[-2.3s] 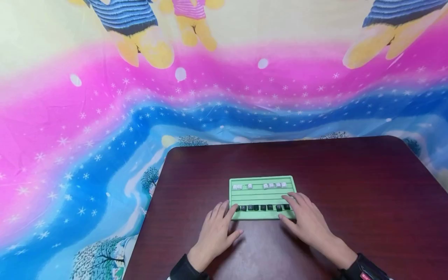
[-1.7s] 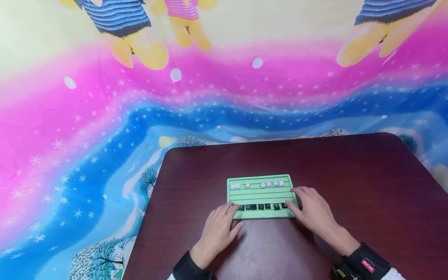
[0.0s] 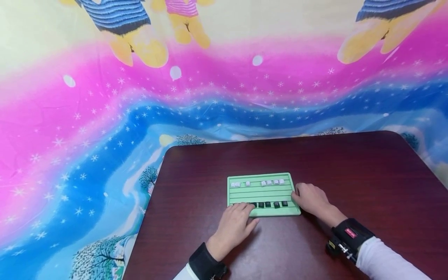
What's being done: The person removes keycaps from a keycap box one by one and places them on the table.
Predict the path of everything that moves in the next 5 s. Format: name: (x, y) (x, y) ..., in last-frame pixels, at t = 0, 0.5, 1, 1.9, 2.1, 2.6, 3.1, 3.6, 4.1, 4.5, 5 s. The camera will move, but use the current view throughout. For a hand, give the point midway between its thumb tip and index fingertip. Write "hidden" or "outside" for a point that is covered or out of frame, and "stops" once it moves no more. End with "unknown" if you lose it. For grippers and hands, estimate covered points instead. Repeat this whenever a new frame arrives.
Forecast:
left hand: (259, 214) (260, 214) (261, 214) (277, 206) (280, 204) (286, 202) stops

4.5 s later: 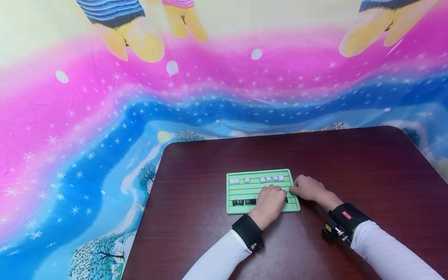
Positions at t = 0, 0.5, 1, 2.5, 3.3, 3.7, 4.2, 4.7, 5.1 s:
black keycap: (286, 200) (286, 198) (287, 199) (295, 220) (296, 226) stops
left hand: (285, 199) (286, 200) (287, 200) (295, 220) (294, 224) (295, 225) (297, 227) (296, 218) (292, 210)

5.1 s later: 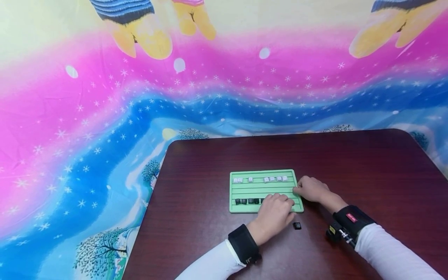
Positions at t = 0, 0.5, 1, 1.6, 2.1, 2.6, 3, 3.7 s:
left hand: (296, 210) (293, 202) (288, 199) (284, 199) stops

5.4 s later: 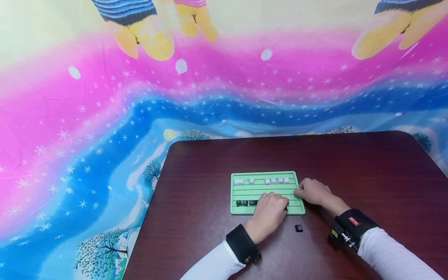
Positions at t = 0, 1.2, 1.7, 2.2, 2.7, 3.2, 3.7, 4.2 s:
black keycap: (286, 208) (290, 221) (293, 225) stops
left hand: (289, 210) (293, 222) (294, 225) (296, 228) (297, 228) (296, 227) (297, 224) (296, 215)

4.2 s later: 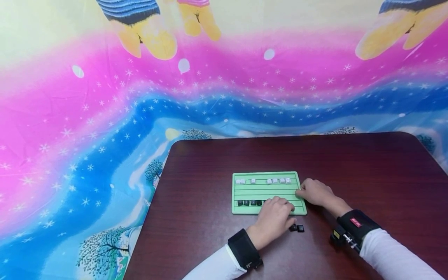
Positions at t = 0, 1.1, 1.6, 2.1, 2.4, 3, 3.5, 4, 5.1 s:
left hand: (298, 216) (287, 203) (281, 201) (279, 202) (278, 203) (277, 203) (277, 203) (279, 204) (279, 209)

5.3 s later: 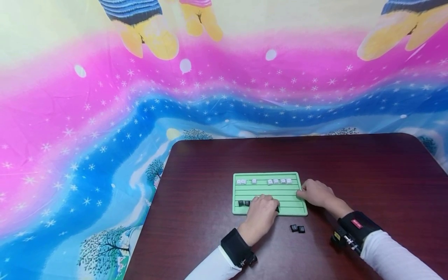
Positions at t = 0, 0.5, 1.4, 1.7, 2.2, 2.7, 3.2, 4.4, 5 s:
black keycap: (277, 209) (280, 213) (286, 222) (287, 224) (289, 226) (289, 227) (289, 227) hidden (288, 227)
left hand: (280, 211) (283, 216) (289, 224) (290, 226) (291, 228) (292, 229) (292, 230) (292, 220) (290, 215)

